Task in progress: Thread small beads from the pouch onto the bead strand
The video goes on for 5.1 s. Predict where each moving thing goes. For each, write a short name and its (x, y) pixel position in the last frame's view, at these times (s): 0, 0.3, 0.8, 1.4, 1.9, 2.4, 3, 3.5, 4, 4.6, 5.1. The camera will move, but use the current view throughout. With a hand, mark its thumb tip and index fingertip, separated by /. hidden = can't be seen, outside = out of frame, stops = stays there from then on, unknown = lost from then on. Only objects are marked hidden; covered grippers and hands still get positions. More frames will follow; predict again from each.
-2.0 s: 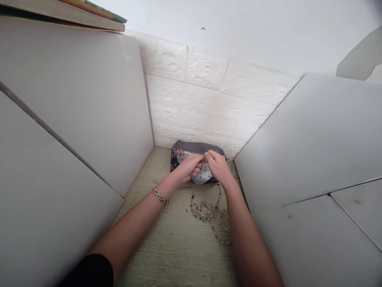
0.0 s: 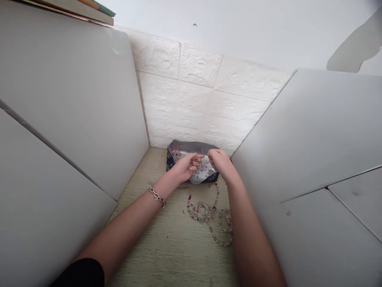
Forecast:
right hand: (210, 155)/(214, 158) (209, 155)/(214, 158) (209, 155)/(214, 158) (210, 157)/(215, 160) (210, 157)/(215, 160) (207, 155)/(211, 161) (204, 155)/(202, 157) (205, 153)/(204, 155) stops

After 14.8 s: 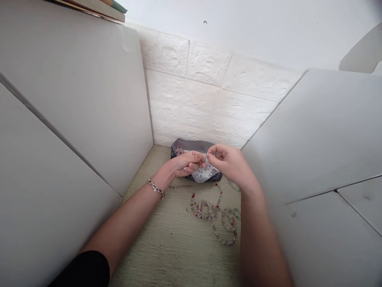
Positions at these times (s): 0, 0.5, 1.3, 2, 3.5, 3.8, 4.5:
thin thread strung with small beads: (208, 155) (208, 154) (208, 155) (205, 153) (235, 168) stops
left hand: (206, 159)/(204, 162) (206, 158)/(204, 162) (206, 157)/(205, 162) (205, 152)/(202, 159) (198, 148)/(200, 145) (204, 164)/(201, 168) (204, 168)/(203, 167)
right hand: (210, 158)/(207, 161) (211, 157)/(208, 160) (211, 158)/(208, 162) (207, 156)/(202, 156) (238, 134)/(232, 137) (233, 137)/(227, 140) (227, 142)/(221, 146)

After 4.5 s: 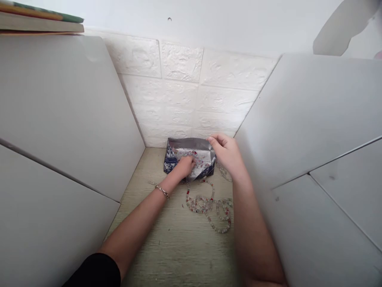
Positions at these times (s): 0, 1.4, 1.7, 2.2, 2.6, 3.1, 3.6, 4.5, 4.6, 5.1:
thin thread strung with small beads: (221, 166) (195, 153) (195, 154) (196, 154) (195, 154) (193, 155) (193, 152) stops
left hand: (196, 165)/(195, 164) (191, 156)/(193, 155) (192, 157)/(193, 156) (192, 157)/(193, 157) (192, 157)/(194, 157) (193, 155)/(194, 157) (191, 152)/(193, 154) stops
right hand: (210, 139)/(206, 144) (196, 154)/(195, 156) (197, 154)/(196, 157) (197, 155)/(197, 158) (196, 156)/(196, 160) (195, 156)/(193, 161) (195, 153)/(194, 157) (197, 152)/(194, 154) stops

